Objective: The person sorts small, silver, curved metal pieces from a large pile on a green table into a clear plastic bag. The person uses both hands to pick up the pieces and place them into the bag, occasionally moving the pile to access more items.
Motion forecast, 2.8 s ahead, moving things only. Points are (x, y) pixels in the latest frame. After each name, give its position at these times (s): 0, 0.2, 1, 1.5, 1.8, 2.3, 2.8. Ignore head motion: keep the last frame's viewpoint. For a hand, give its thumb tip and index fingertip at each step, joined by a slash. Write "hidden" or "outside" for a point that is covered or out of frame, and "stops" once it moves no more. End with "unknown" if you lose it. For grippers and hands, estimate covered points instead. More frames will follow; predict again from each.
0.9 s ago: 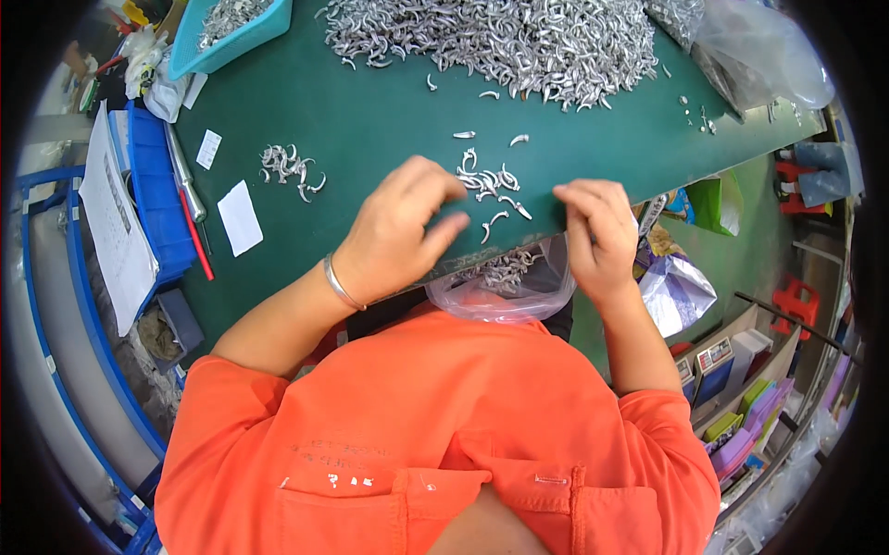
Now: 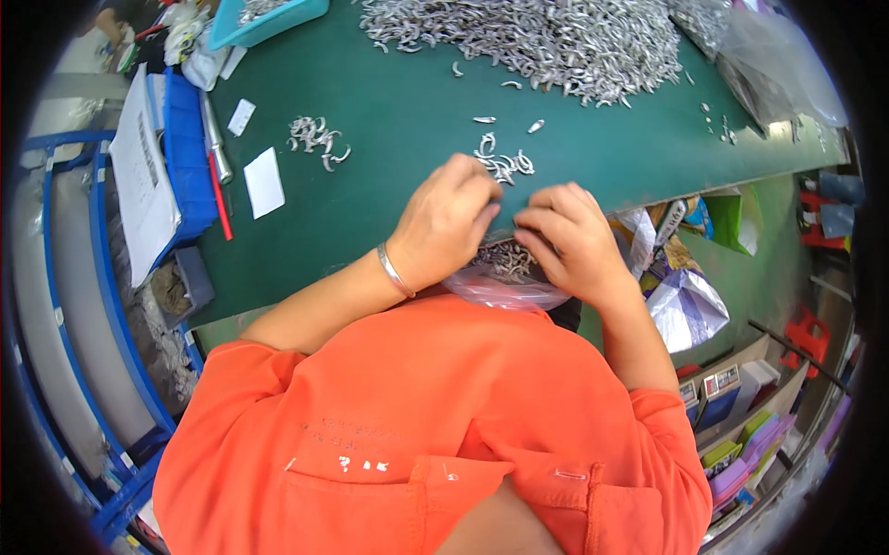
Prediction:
small curved silver metal piece: hidden hidden (525, 180) (523, 194) (528, 198) hidden hidden
small curved silver metal piece: (525, 162) (526, 163) (523, 219) hidden hidden hidden hidden
left hand: (492, 205)/(499, 186) (495, 211)/(499, 194) (490, 198)/(493, 173) (491, 203)/(488, 189) (492, 205)/(487, 189) (488, 200)/(483, 190) (470, 185)/(468, 179)
right hand: (525, 227)/(524, 209) (538, 180)/(538, 163) (531, 230)/(537, 217) (526, 203)/(531, 183) (540, 207)/(546, 195) (526, 249)/(527, 233) (525, 184)/(519, 163)

